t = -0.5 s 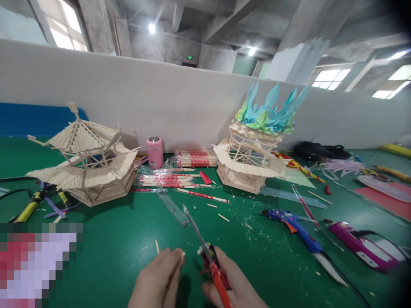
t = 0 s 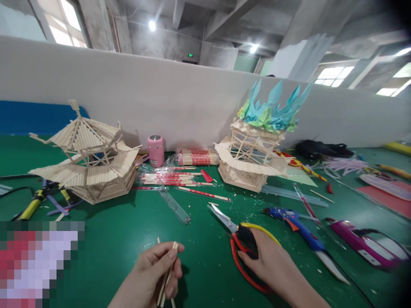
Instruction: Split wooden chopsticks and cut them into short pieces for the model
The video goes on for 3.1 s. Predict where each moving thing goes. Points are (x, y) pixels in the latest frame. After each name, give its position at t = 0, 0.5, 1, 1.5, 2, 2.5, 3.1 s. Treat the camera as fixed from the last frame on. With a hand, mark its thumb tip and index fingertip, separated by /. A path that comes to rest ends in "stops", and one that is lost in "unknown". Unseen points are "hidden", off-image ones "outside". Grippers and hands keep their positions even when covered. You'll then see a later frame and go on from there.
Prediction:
bunch of short chopstick pieces: (168, 275) (176, 267) (179, 267) (169, 266) (131, 266) (150, 260) (161, 255)
long single wooden chopstick: (166, 275) (166, 275) (166, 275) (166, 275) (159, 248) (170, 270) (168, 270)
left hand: (181, 249)/(183, 251) (186, 241)/(186, 240) (187, 245)/(190, 251) (176, 245)/(178, 251) (141, 250)/(142, 252) (159, 243)/(160, 247) (169, 240)/(170, 241)
right hand: (245, 248)/(244, 231) outside/(182, 231) (184, 302)/(186, 224) (193, 264)/(194, 221) (167, 270)/(162, 266) (171, 260)/(166, 258) (167, 270)/(164, 268)

